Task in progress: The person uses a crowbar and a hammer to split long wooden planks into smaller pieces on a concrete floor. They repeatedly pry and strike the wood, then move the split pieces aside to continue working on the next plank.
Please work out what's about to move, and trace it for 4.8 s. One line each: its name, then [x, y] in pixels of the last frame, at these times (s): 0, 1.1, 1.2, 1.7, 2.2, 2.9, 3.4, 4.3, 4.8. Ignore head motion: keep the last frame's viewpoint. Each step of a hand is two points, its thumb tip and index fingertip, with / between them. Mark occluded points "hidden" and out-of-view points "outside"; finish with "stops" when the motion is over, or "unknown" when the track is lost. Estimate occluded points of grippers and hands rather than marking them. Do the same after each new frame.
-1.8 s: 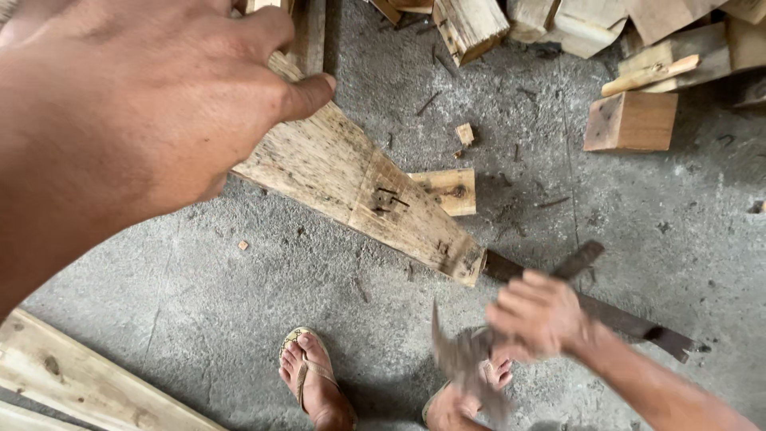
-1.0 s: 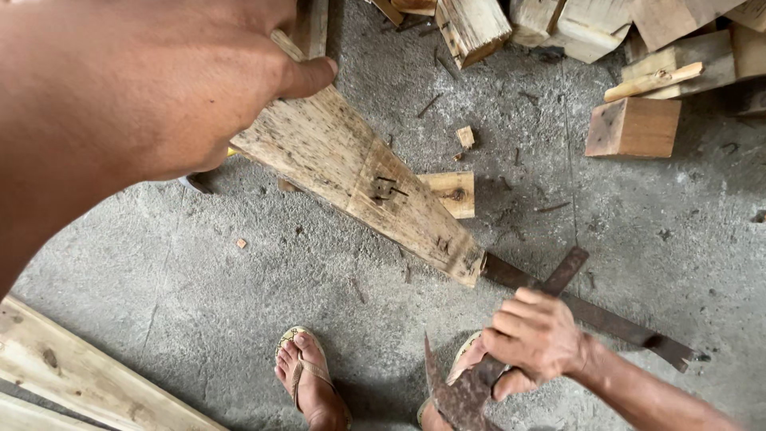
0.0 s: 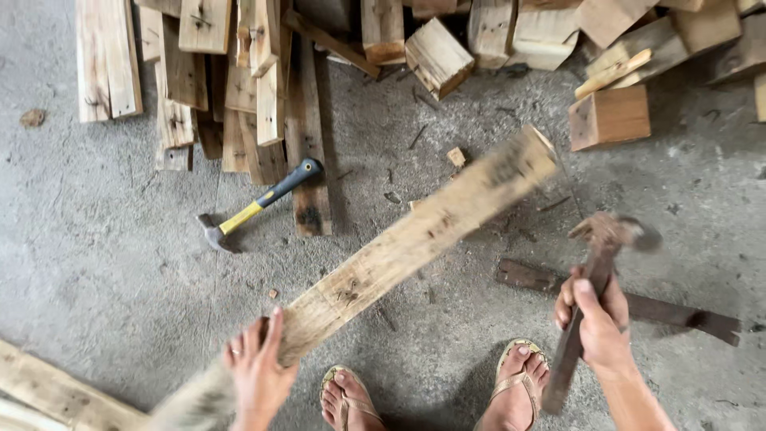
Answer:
long wooden plank with nails: [365, 275] [408, 295] [407, 296] [394, 304] [390, 308] [385, 300] [372, 298] [356, 277] [357, 268]
rusty metal claw hammer: [589, 299] [548, 211] [537, 215] [447, 291] [519, 249] [426, 275] [577, 187] [590, 272] [543, 247]
left hand: [291, 354]/[277, 302] [377, 363]/[356, 323] [375, 360]/[355, 323] [366, 358]/[353, 320] [359, 359]/[350, 325] [367, 352]/[343, 314] [352, 348]/[335, 308] [330, 307]/[340, 260] [327, 304]/[336, 256]
right hand: [580, 282]/[571, 274] [529, 171]/[524, 188] [521, 184]/[521, 196] [435, 268]/[441, 273] [507, 203]/[509, 213] [410, 255]/[428, 237] [545, 183]/[557, 164] [575, 266]/[610, 229] [526, 243]/[555, 204]

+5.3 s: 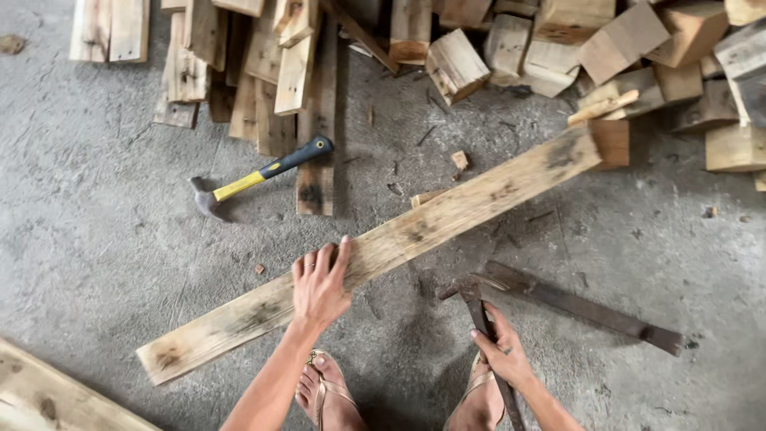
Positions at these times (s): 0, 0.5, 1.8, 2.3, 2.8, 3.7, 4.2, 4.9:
long wooden plank with nails: [373, 254] [414, 222] [419, 214] [431, 219] [429, 217] [420, 208] [423, 206] [428, 202]
rusty metal claw hammer: [491, 341] [502, 336] [552, 249] [534, 261] [550, 255] [537, 254] [533, 239] [551, 247]
left hand: [337, 288]/[343, 239] [381, 259]/[392, 204] [390, 234]/[418, 187] [399, 234]/[432, 191] [395, 233]/[430, 188] [393, 219]/[427, 177] [399, 217]/[430, 178] [404, 221]/[430, 178]
right hand: [473, 331]/[483, 299] [484, 324]/[497, 295] [536, 241]/[562, 217] [524, 256]/[534, 236] [533, 247]/[549, 237] [527, 249]/[518, 217] [533, 242]/[533, 213] [530, 249]/[547, 227]

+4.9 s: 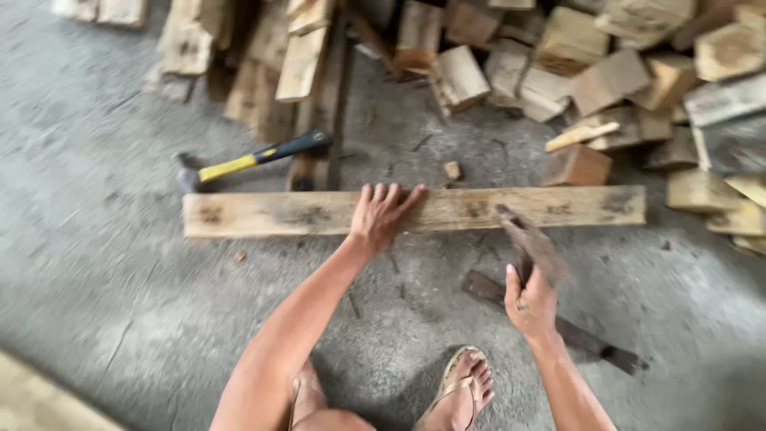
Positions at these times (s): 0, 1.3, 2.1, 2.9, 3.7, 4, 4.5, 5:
long wooden plank with nails: [416, 210] [186, 169] [274, 235] [305, 233] [304, 252] [303, 255] [303, 263] [302, 268]
rusty metal claw hammer: [529, 263] [460, 325] [465, 353] [475, 355] [470, 259] [464, 273] [473, 264] [481, 263]
left hand: [390, 225]/[421, 186] [256, 169]/[160, 153] [310, 252]/[263, 210] [353, 233]/[344, 211] [359, 246]/[359, 218] [367, 249]/[366, 219] [363, 251]/[366, 222] [372, 249]/[366, 231]
right hand: [509, 264]/[527, 245] [442, 323]/[443, 316] [446, 340]/[446, 328] [461, 338]/[456, 332] [457, 251]/[462, 252] [452, 264]/[466, 253] [465, 253]/[469, 251] [470, 264]/[471, 265]

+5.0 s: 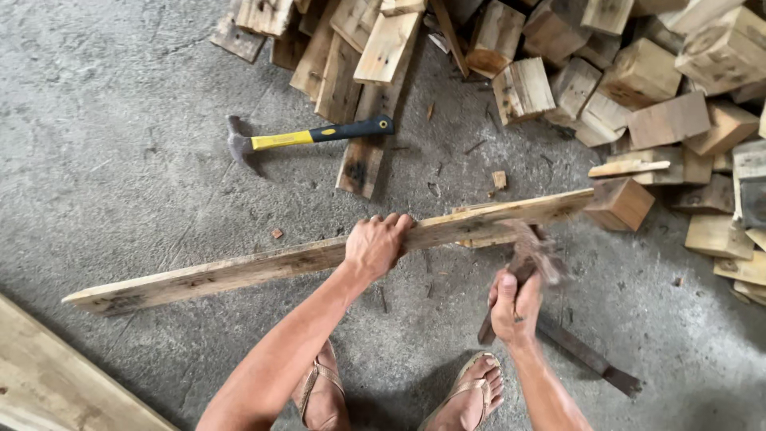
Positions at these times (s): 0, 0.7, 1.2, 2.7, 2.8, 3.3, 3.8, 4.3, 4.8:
rusty metal claw hammer: [515, 275] [501, 270] [540, 282] [538, 297] [552, 296] [547, 307] [544, 298] [517, 276] [523, 290]
left hand: [404, 245]/[401, 225] [408, 256]/[399, 230] [404, 243]/[400, 223] [396, 245]/[408, 225] [399, 239]/[404, 233] [407, 255]/[392, 221] [417, 252]/[381, 239] [413, 247]/[383, 242] [420, 248]/[388, 238]
right hand: [505, 275]/[503, 276] [481, 258]/[485, 269] [531, 269]/[530, 277] [524, 278]/[530, 261] [533, 281]/[537, 255] [537, 295]/[534, 302] [526, 295]/[520, 290] [500, 261]/[501, 235] [500, 262]/[510, 256]

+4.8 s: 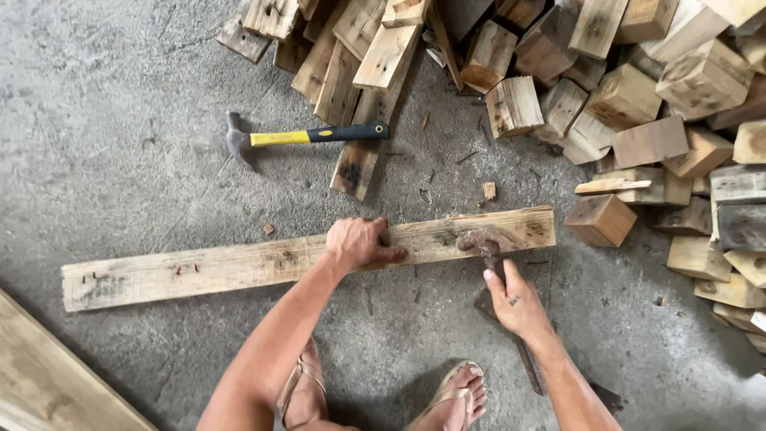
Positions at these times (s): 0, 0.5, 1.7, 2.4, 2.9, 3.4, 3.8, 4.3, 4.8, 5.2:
long wooden plank with nails: [314, 257] [302, 266] [347, 244] [349, 244] [348, 242] [338, 238] [340, 241] [374, 247] [378, 239] [406, 227]
rusty metal claw hammer: [507, 299] [479, 327] [570, 290] [538, 293] [557, 281] [564, 282] [559, 298] [547, 312] [444, 363] [401, 338]
flat steel crowbar: [595, 393] [595, 393] [595, 393] [595, 393] [595, 393] [595, 393] [595, 393] [595, 393] [595, 393] [566, 362]
left hand: [409, 254]/[377, 243] [377, 256]/[346, 242] [376, 246]/[344, 220] [383, 242]/[347, 219] [382, 240]/[347, 214] [374, 240]/[341, 215] [377, 240]/[342, 217] [370, 260]/[364, 190] [359, 239]/[369, 214] [378, 218]/[372, 198]
right hand: [485, 271]/[495, 266] [457, 320]/[465, 297] [541, 274]/[538, 276] [519, 266]/[521, 273] [529, 248]/[542, 251] [537, 266]/[544, 267] [530, 266]/[543, 269] [524, 289]/[523, 297] [415, 346]/[423, 325] [488, 326]/[504, 298]

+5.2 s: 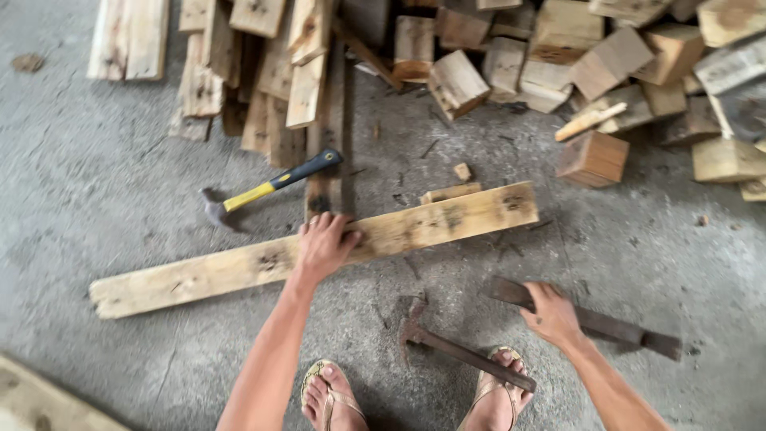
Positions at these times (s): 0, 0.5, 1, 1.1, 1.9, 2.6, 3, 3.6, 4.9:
long wooden plank with nails: [317, 249] [297, 255] [266, 258] [240, 252] [102, 318] [102, 318] [108, 335] [122, 340] [126, 323]
flat steel crowbar: [583, 318] [546, 241] hidden [205, 264] [236, 235] [252, 220] outside [21, 326] [336, 225]
left hand: [361, 233]/[351, 216] [357, 244]/[355, 204] [366, 252]/[355, 208] [351, 236]/[348, 197] [313, 293]/[275, 248] [244, 263]/[237, 250] [219, 259]/[199, 238] [218, 258]/[202, 235] [225, 260]/[204, 239]
right hand: [510, 302]/[518, 269] [607, 208]/[631, 217] [307, 303]/[304, 284] [276, 295]/[267, 271] unknown

